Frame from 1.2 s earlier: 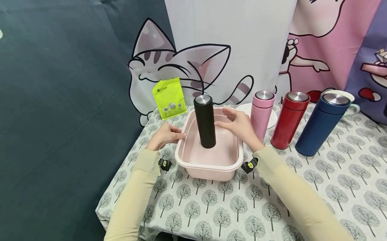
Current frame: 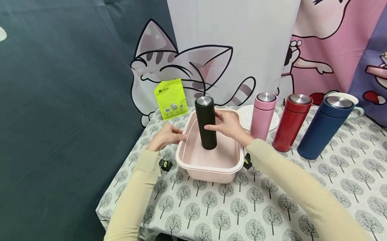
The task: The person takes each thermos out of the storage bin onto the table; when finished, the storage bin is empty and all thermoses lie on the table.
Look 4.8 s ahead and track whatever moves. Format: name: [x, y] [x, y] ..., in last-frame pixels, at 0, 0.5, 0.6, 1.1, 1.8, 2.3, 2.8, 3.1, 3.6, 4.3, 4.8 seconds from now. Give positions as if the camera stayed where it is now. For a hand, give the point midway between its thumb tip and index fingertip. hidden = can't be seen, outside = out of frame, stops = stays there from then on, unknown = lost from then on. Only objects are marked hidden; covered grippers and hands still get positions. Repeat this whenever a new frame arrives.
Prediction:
black thermos: [206, 123] [206, 124] [206, 124] [210, 123] [212, 120] [216, 115] [221, 112] [226, 109] [245, 106] [273, 105] [289, 110]
right hand: [206, 119] [206, 120] [207, 120] [210, 120] [213, 118] [217, 114] [221, 112] [227, 110] [245, 107] [271, 106] [288, 112]

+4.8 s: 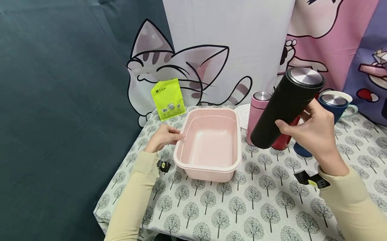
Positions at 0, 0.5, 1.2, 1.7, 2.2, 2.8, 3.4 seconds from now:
black thermos: [284, 108] [288, 118] [300, 127] [313, 130] [329, 135] [352, 132] [356, 130]
right hand: [283, 110] [289, 120] [302, 130] [314, 131] [333, 134] [359, 129] [366, 125]

